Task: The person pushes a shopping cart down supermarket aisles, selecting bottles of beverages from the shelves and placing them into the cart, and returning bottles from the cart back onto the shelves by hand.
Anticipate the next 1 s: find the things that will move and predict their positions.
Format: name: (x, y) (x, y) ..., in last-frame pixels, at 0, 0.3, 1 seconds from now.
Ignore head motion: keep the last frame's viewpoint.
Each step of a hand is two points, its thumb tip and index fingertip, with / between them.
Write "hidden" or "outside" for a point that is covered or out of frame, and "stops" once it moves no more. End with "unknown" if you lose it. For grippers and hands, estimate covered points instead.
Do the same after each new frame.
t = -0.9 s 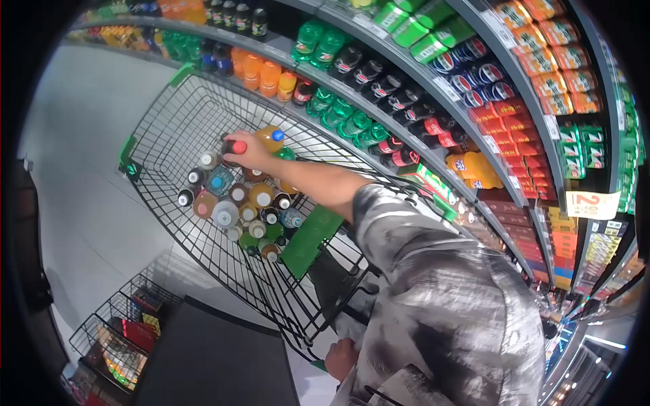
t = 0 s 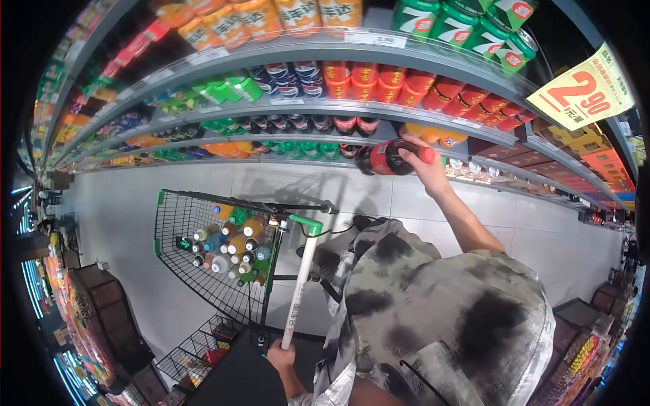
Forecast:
cola bottle with red cap and red label: (390, 158) (403, 146) (386, 131)
right hand: (400, 152)/(401, 140) (405, 147)/(410, 142) (389, 117)/(394, 118)

